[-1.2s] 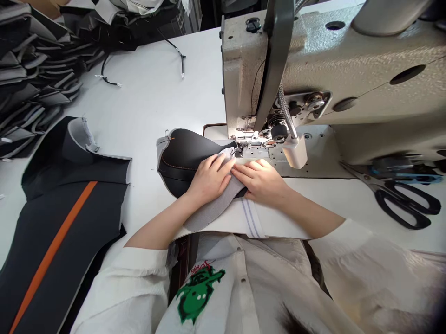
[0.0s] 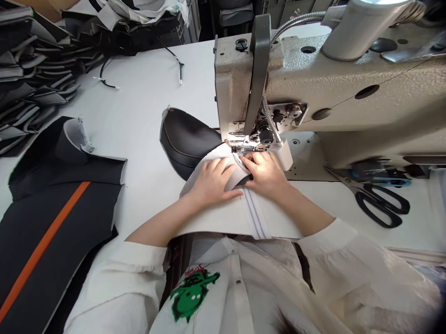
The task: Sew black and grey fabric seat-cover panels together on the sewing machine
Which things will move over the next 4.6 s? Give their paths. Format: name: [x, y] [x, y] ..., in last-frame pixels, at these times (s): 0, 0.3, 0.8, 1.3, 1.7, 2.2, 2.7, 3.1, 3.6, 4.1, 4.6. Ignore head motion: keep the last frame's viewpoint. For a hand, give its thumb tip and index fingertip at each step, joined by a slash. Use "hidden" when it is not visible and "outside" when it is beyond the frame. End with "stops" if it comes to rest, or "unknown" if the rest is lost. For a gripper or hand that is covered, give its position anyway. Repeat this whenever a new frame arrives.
small black and grey curved panel: [199, 156] [201, 154] [202, 139] [202, 134] [205, 128] [203, 127] [199, 129] [185, 162] [184, 162] [183, 166] [184, 162]
black-handled scissors: [371, 197] [371, 197] [371, 197] [371, 197] [371, 197] [371, 197] [371, 197] [371, 197] [368, 205] [274, 197] [263, 190]
white striped fabric tape: [255, 213] [258, 215] [263, 214] [261, 214] [259, 214] [259, 215] [261, 217] [265, 227] [258, 218] [244, 226] [240, 219]
left hand: [236, 186]/[233, 166] [222, 186]/[233, 172] [217, 168]/[233, 165] [214, 158]/[230, 160] [216, 151]/[230, 152] [220, 156]/[228, 152] [218, 154]/[228, 150] [205, 192]/[214, 186] [228, 182]/[224, 181] [222, 176]/[222, 176] [221, 176]/[221, 178]
right hand: [243, 177]/[240, 158] [244, 180]/[237, 165] [240, 170]/[237, 156] [237, 171]/[233, 160] [238, 170]/[235, 158] [237, 173]/[235, 160] [242, 173]/[235, 167] [240, 182]/[232, 180] [383, 215]/[376, 194] [270, 203]/[260, 186] [255, 191]/[244, 179]

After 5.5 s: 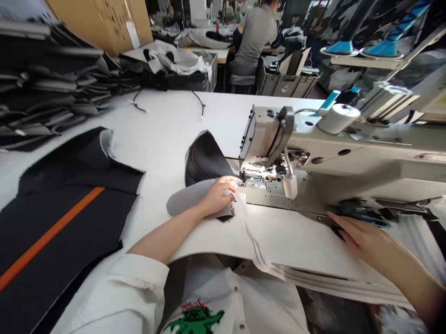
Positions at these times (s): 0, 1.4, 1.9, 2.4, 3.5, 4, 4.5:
small black and grey curved panel: [204, 182] hidden hidden [198, 220] [209, 220] [220, 222] [221, 222]
large black panel with orange stripe: [64, 223] [139, 188] [187, 180] [167, 192] [167, 230] [171, 229] [173, 229]
right hand: [341, 231]/[326, 214] [228, 224]/[218, 215] [223, 233]/[219, 217] [225, 222]/[224, 202] [239, 229]/[231, 214] [235, 228]/[235, 224] [241, 221]/[234, 220]

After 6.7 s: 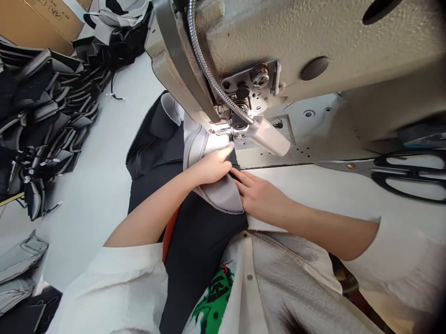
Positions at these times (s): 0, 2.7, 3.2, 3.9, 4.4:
small black and grey curved panel: [211, 181] hidden [205, 155] [206, 153] [208, 153]
large black panel with orange stripe: [178, 212] hidden [170, 196] [171, 196] [173, 194]
short white plastic strip: hidden outside [233, 172] stops
right hand: [237, 194]/[229, 189] outside/[439, 304] [236, 195]/[229, 195] [242, 185]/[243, 192] [243, 185]/[241, 189]

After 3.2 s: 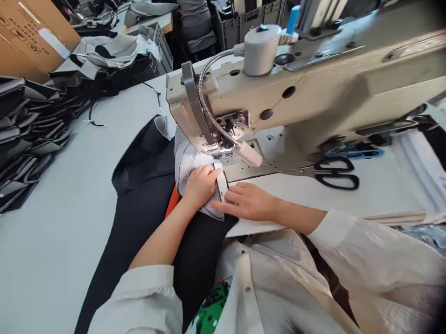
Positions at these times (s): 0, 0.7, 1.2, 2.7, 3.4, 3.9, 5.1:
small black and grey curved panel: [195, 172] [195, 171] [196, 171] [197, 159] [199, 162] [196, 160] [195, 159]
large black panel with orange stripe: [164, 213] [161, 218] [161, 217] [157, 206] [150, 220] [150, 221] [152, 200]
short white plastic strip: [222, 183] [220, 185] [220, 186] [217, 165] [218, 166] [214, 164] [216, 163]
left hand: [214, 176]/[219, 173] [212, 177]/[216, 163] [220, 178]/[217, 162] [219, 185]/[215, 169] [209, 184]/[212, 185] [215, 184]/[214, 184] [212, 172]/[214, 172]
right hand: [227, 201]/[221, 202] [230, 193]/[232, 199] [231, 193]/[230, 198] [222, 182]/[228, 182] [228, 175]/[225, 176] [219, 175]/[223, 179] [227, 185]/[221, 180]

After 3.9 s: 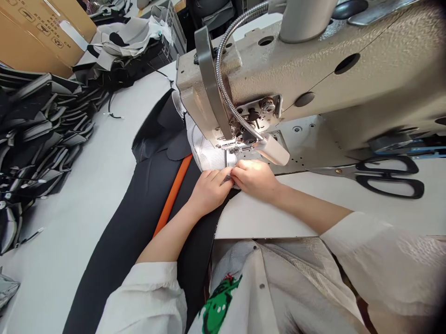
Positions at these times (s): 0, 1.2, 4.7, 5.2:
small black and grey curved panel: [210, 155] [208, 155] [181, 147] [181, 147]
large black panel with orange stripe: [165, 213] [167, 193] [142, 231] [142, 231]
short white plastic strip: [229, 160] [233, 158] [189, 156] [189, 156]
left hand: [231, 183]/[230, 182] [227, 170]/[229, 169] unknown
right hand: [235, 173]/[239, 177] [244, 184]/[237, 178] [241, 165]/[237, 160] [240, 166]/[237, 160]

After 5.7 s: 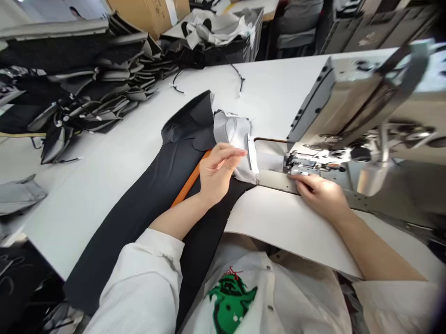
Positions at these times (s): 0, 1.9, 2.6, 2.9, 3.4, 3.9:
right hand: [300, 183]/[292, 177] [242, 181]/[238, 176] [243, 183]/[237, 180] [242, 183]/[237, 180] [233, 182]/[229, 171] [227, 197]/[224, 180]

